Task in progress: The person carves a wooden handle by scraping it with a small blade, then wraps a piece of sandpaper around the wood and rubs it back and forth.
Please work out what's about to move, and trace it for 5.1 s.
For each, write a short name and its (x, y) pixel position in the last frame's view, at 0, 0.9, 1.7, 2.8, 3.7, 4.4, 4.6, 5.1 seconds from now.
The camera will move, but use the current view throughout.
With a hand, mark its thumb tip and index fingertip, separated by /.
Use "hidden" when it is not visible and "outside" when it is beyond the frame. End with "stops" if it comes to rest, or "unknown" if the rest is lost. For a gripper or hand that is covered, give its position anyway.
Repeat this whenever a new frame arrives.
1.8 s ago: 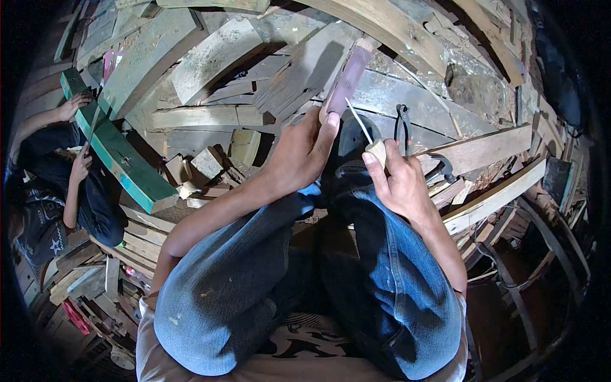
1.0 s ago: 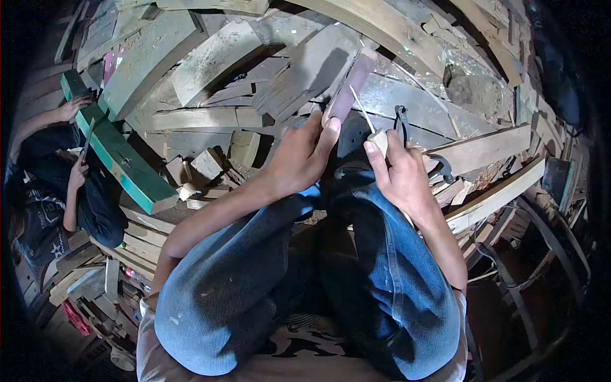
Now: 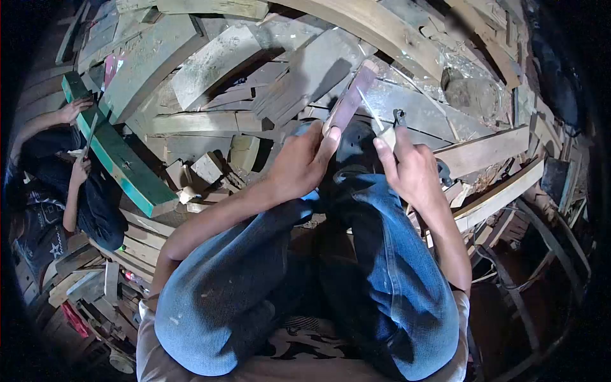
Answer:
wooden stick wrapped in purple sandpaper: (343, 111) (365, 133) (380, 119) (363, 130) (366, 137) stops
thin metal blade tool with wooden handle: (387, 138) (426, 150) (435, 144) (412, 149) (422, 140) (410, 144) (409, 143) (408, 139)
left hand: (336, 132)/(325, 138) (356, 141)/(352, 167) (369, 102)/(361, 166) (350, 99)/(348, 158) (355, 107)/(352, 161) (355, 110)/(349, 166) stops
right hand: (382, 138)/(397, 132) (420, 145)/(427, 134) (425, 127)/(434, 144) (401, 144)/(415, 152) (414, 133)/(423, 155) (407, 136)/(408, 153) (405, 137)/(404, 154) (404, 132)/(406, 154)

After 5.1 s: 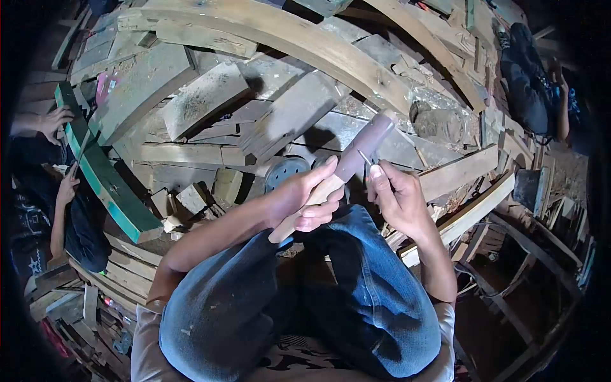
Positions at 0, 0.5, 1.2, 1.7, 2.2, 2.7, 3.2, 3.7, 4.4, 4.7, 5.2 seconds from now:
wooden stick wrapped in purple sandpaper: (340, 175) (339, 175) (338, 177) (353, 173) (354, 172) (353, 168) (355, 169) (368, 168) (340, 375) outside hidden
thin metal blade tool with wooden handle: (376, 172) (364, 181) (373, 173) (388, 171) (396, 165) (385, 172) (379, 176) (411, 168) (472, 349) (447, 376) (442, 373)
left hand: (331, 153)/(329, 198) (330, 150)/(329, 197) (328, 151)/(321, 202) (342, 155)/(347, 187) (344, 156)/(350, 189) (342, 155)/(350, 184) (345, 156)/(354, 185) (367, 150)/(368, 180) outside/(340, 351) outside unknown
right hand: (372, 166)/(375, 185) (361, 177)/(369, 180) (377, 168)/(384, 171) (387, 169)/(390, 172) (396, 163)/(396, 166) (385, 169)/(387, 169) (380, 173)/(385, 178) (412, 167)/(413, 176) (474, 354)/(469, 342) (448, 381)/(443, 369) (445, 377)/(437, 367)

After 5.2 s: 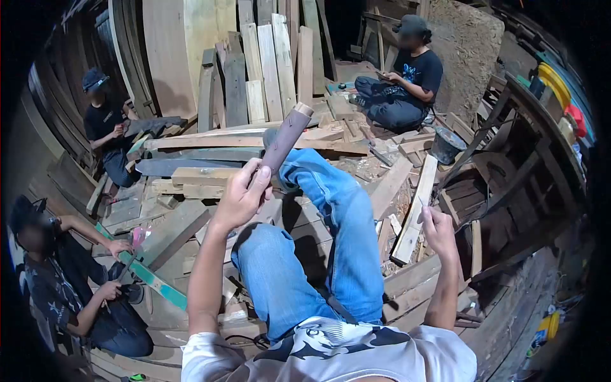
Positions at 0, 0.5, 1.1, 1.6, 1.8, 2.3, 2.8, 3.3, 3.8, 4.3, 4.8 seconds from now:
wooden stick wrapped in purple sandpaper: (270, 164) (301, 171) (291, 165) (297, 171) (297, 178) (286, 182) (290, 191) (294, 187) (289, 191) stops
thin metal blade tool with wooden handle: (427, 213) (418, 218) (405, 203) (370, 194) (342, 186) (300, 181) (302, 193) (305, 185) stops
left hand: (268, 165)/(270, 174) (298, 176)/(296, 180) (287, 172)/(285, 174) (293, 174)/(292, 178) (294, 177)/(297, 187) (280, 177)/(291, 189) (284, 188)/(295, 199) (295, 189)/(297, 189) (294, 194)/(293, 188) stops
right hand: (424, 207)/(422, 219) (415, 212)/(413, 223) (403, 198)/(403, 208) (367, 191)/(372, 200) (339, 184)/(343, 191) (297, 179)/(302, 184) (300, 191)/(308, 196) (302, 183)/(306, 188) (297, 186)/(305, 189) (294, 187)/(299, 191) unknown

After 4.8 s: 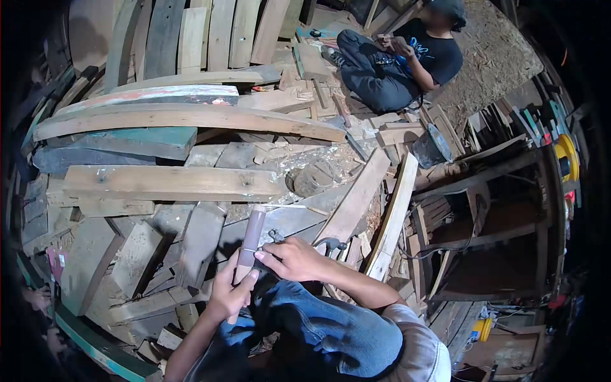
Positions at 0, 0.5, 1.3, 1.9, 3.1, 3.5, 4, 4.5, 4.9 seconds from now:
wooden stick wrapped in purple sandpaper: (246, 260) (253, 258) (256, 259) (249, 264) (240, 262) (239, 261) (241, 261) (235, 255) (234, 257)
thin metal blade tool with wooden handle: (266, 253) (272, 251) (276, 255) (271, 243) (261, 255) (251, 263) (256, 260) (261, 250) (261, 248)
left hand: (256, 272)/(247, 245) (262, 269)/(254, 244) (268, 266)/(263, 247) (259, 277)/(253, 258) (248, 271)/(231, 243) (246, 273)/(229, 247) (246, 271)/(231, 247) (240, 267)/(227, 251) (241, 267)/(239, 256)

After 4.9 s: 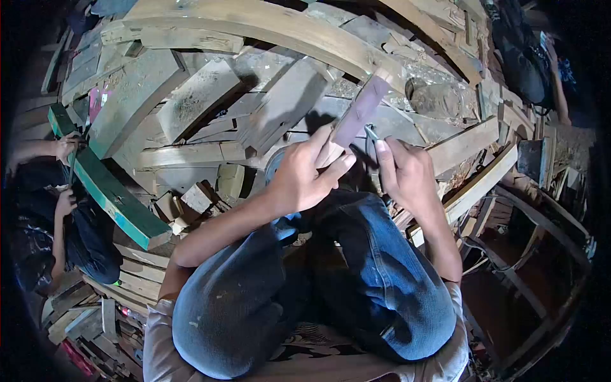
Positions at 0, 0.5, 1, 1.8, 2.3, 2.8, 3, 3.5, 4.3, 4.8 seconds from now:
wooden stick wrapped in purple sandpaper: (342, 138) (348, 145) (350, 148) (351, 151) (344, 137) (340, 145) (342, 143) (342, 149) (345, 151) (341, 157)
thin metal blade tool with wooden handle: (381, 144) (373, 147) (391, 133) (385, 132) (377, 138) (378, 132) (371, 142) (377, 138) (382, 136) (367, 152)
left hand: (348, 155)/(347, 140) (350, 157)/(350, 137) (350, 159)/(353, 139) (347, 163)/(346, 139) (341, 160)/(331, 131) (351, 158)/(332, 126) (344, 151)/(339, 127) (338, 165)/(338, 134) (333, 165)/(335, 136) (330, 173)/(335, 145)
right hand: (379, 144)/(385, 149) (370, 149)/(378, 150) (385, 137)/(390, 145) (381, 132)/(387, 145) (375, 137)/(385, 148) (370, 134)/(379, 143) (372, 140)/(379, 151) (375, 136)/(380, 148) (379, 134)/(386, 150) (364, 147)/(373, 158)

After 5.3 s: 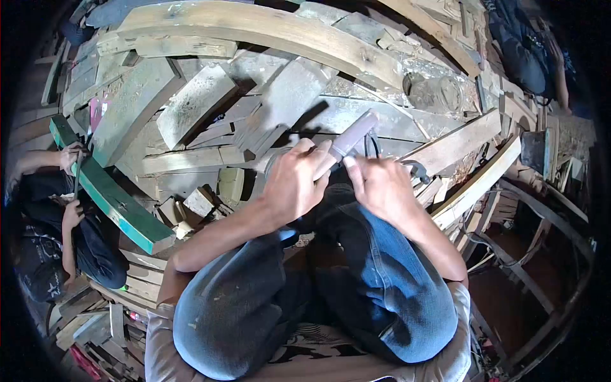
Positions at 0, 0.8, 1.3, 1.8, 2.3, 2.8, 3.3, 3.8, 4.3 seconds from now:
thin metal blade tool with wooden handle: (351, 160) (371, 134) (410, 150) (395, 151) (368, 166) stops
left hand: (323, 170)/(325, 142) (321, 166)/(324, 137) (336, 158)/(334, 143) (337, 159)/(339, 136) (335, 167)/(334, 133) (336, 168)/(332, 139) (336, 169)/(332, 139) (336, 169)/(331, 142) (338, 170)/(335, 134)
right hand: (348, 158)/(359, 167) (369, 132)/(376, 147) (424, 115)/(403, 136) (408, 141)/(380, 155) (364, 165)/(370, 160) (360, 165)/(373, 161) (357, 171)/(376, 164) (367, 166)/(373, 161) (361, 163)/(375, 169)

